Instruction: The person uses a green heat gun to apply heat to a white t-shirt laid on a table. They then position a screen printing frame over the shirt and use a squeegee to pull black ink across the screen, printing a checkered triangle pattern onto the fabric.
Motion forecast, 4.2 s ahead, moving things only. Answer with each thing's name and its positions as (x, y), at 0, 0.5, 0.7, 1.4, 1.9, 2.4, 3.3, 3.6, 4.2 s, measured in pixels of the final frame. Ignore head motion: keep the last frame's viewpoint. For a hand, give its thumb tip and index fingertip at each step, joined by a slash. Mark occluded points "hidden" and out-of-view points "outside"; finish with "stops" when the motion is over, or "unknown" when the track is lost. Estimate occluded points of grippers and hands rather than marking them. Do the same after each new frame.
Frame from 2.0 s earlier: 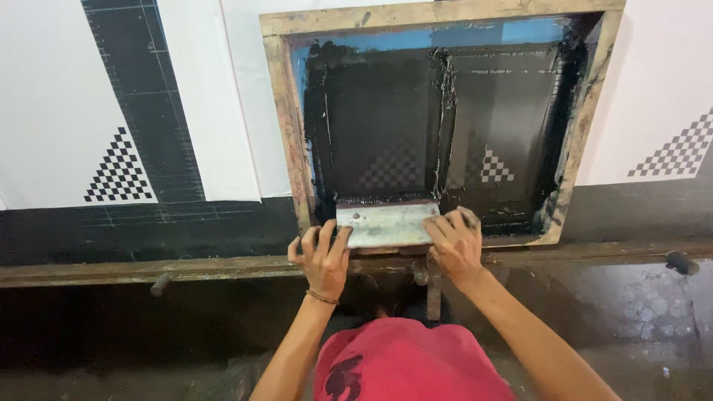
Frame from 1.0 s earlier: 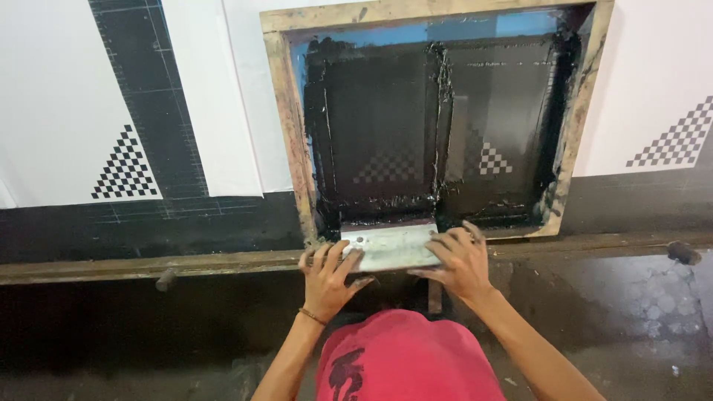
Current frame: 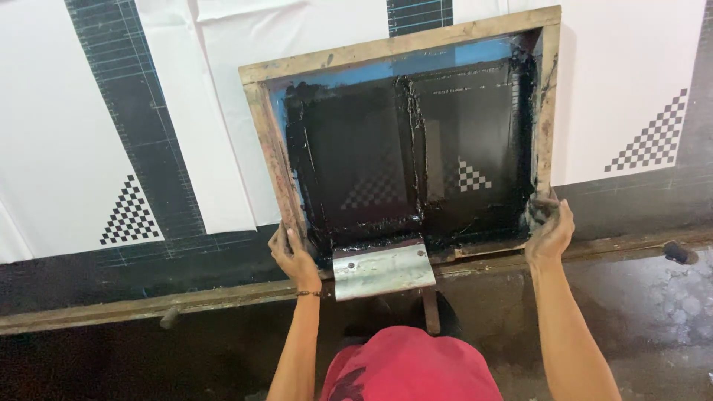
wooden screen printing frame: (410, 154) (411, 153) (412, 151) (433, 116) (427, 97) (422, 144) (419, 153) stops
metal-handled squeegee: (382, 271) (385, 271) (386, 271) (392, 275) (384, 259) (387, 281) (387, 284) (390, 285) (384, 279)
left hand: (291, 230)/(283, 222) (289, 234)/(281, 225) (288, 235)/(281, 226) (263, 238)/(255, 223) (259, 230)/(252, 215) (282, 247)/(276, 237) stops
right hand: (566, 201)/(543, 200) (572, 200)/(548, 201) (575, 198)/(550, 199) (660, 198)/(614, 197) (645, 197)/(596, 192) (607, 223)/(572, 223) (609, 219)/(574, 222) (614, 218)/(571, 222) (606, 214)/(569, 219)

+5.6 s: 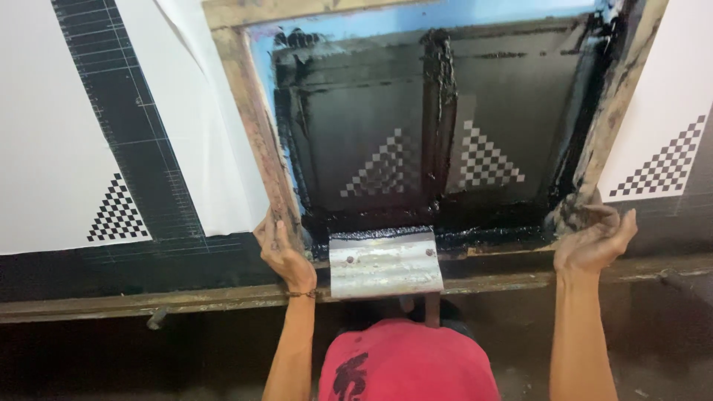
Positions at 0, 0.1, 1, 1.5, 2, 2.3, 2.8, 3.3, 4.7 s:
wooden screen printing frame: (435, 125) (436, 123) (439, 123) (438, 122) (437, 123) (438, 123) (440, 111) (437, 126) (426, 114)
metal-handled squeegee: (384, 265) (385, 265) (389, 264) (387, 266) (386, 266) (389, 266) (384, 256) (385, 266) (373, 256)
right hand: (634, 216)/(591, 215) (636, 216)/(592, 213) (634, 212)/(595, 212) (623, 204)/(591, 207) (622, 203)/(591, 206) (630, 211)/(596, 212) (633, 211)/(595, 210) (627, 224)/(600, 213) (620, 208)/(580, 213)

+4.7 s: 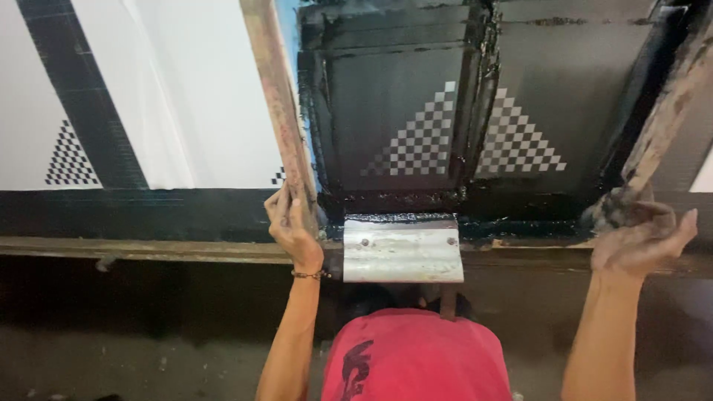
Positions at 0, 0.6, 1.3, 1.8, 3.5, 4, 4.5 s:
left hand: (294, 200)/(285, 184) (295, 197)/(285, 182) (289, 198)/(286, 183) (299, 200)/(323, 225) (305, 198)/(296, 174) (308, 195)/(297, 174) (292, 203)/(283, 185)
right hand: (692, 218)/(639, 220) (690, 211)/(639, 211) (695, 242)/(647, 214) (612, 296)/(653, 236) unknown

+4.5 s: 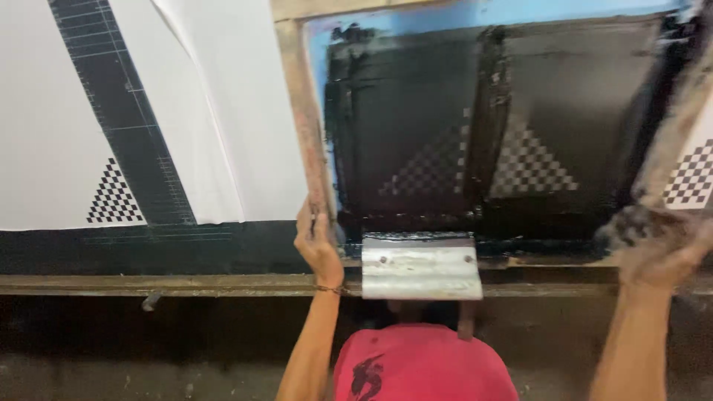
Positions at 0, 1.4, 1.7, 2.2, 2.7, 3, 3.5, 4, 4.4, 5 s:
wooden screen printing frame: (488, 123) (467, 135) (465, 139) stops
metal-handled squeegee: (421, 270) (407, 272) (406, 275) (407, 273) (401, 248) (397, 244) (425, 229) (419, 229) (414, 214) (393, 131)
left hand: (323, 212)/(314, 195) (301, 219)/(298, 204) (302, 221)/(298, 203) (377, 302)/(365, 275) (361, 257)/(351, 246) (361, 250)/(347, 243) (384, 232)/(368, 228) (379, 239)/(366, 227) (371, 219)/(358, 203) (341, 148)/(331, 145)
right hand: outside/(675, 219) (672, 228)/(627, 221) (664, 228)/(621, 222) (457, 312)/(452, 279) (435, 260)/(451, 245) (440, 252)/(459, 234) (462, 232)/(485, 221) (457, 234)/(476, 227) (451, 219)/(469, 216) (437, 128)/(462, 128)

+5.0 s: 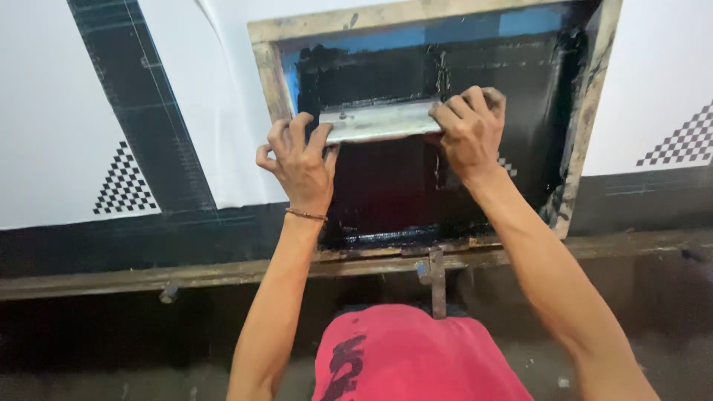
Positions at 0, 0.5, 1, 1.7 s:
metal-handled squeegee: (380, 120) (387, 203) (382, 155) (385, 204)
left hand: (334, 138)/(327, 133) (347, 215)/(342, 211) (334, 177)/(328, 164) (337, 223)/(341, 213)
right hand: (417, 117)/(439, 116) (431, 194)/(435, 202) (437, 134)/(438, 147) (436, 194)/(429, 195)

